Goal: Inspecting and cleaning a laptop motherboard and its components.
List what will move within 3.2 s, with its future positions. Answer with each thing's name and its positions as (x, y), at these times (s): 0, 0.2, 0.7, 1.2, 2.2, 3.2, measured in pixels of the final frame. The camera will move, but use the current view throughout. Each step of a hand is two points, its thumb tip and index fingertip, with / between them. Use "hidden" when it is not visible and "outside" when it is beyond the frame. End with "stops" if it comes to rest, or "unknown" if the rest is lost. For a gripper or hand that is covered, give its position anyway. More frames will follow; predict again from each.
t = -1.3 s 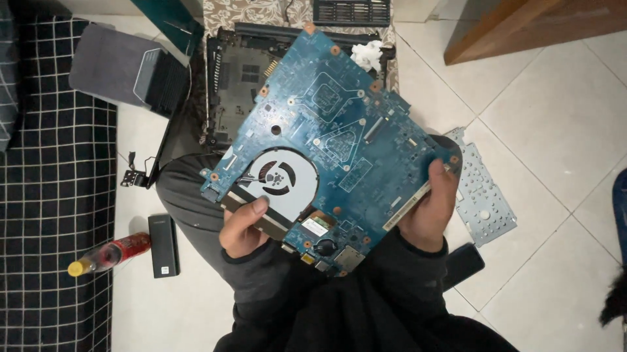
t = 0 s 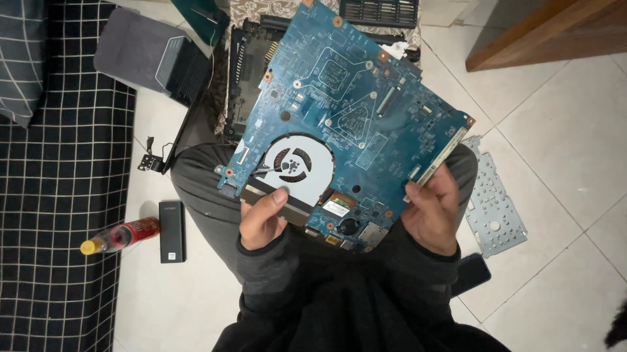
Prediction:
blue laptop motherboard with fan: (341, 132) (340, 132) (343, 130) (355, 108) (375, 103) (381, 122)
left hand: (277, 199)/(273, 157) (277, 200)/(271, 156) (274, 200)/(267, 153) (302, 207)/(296, 145) (326, 190)/(315, 142) (320, 190)/(318, 193)
right hand: (413, 182)/(413, 150) (413, 183)/(414, 151) (415, 184)/(416, 156) (417, 176)/(426, 142) (415, 179)/(437, 138) (404, 165)/(403, 169)

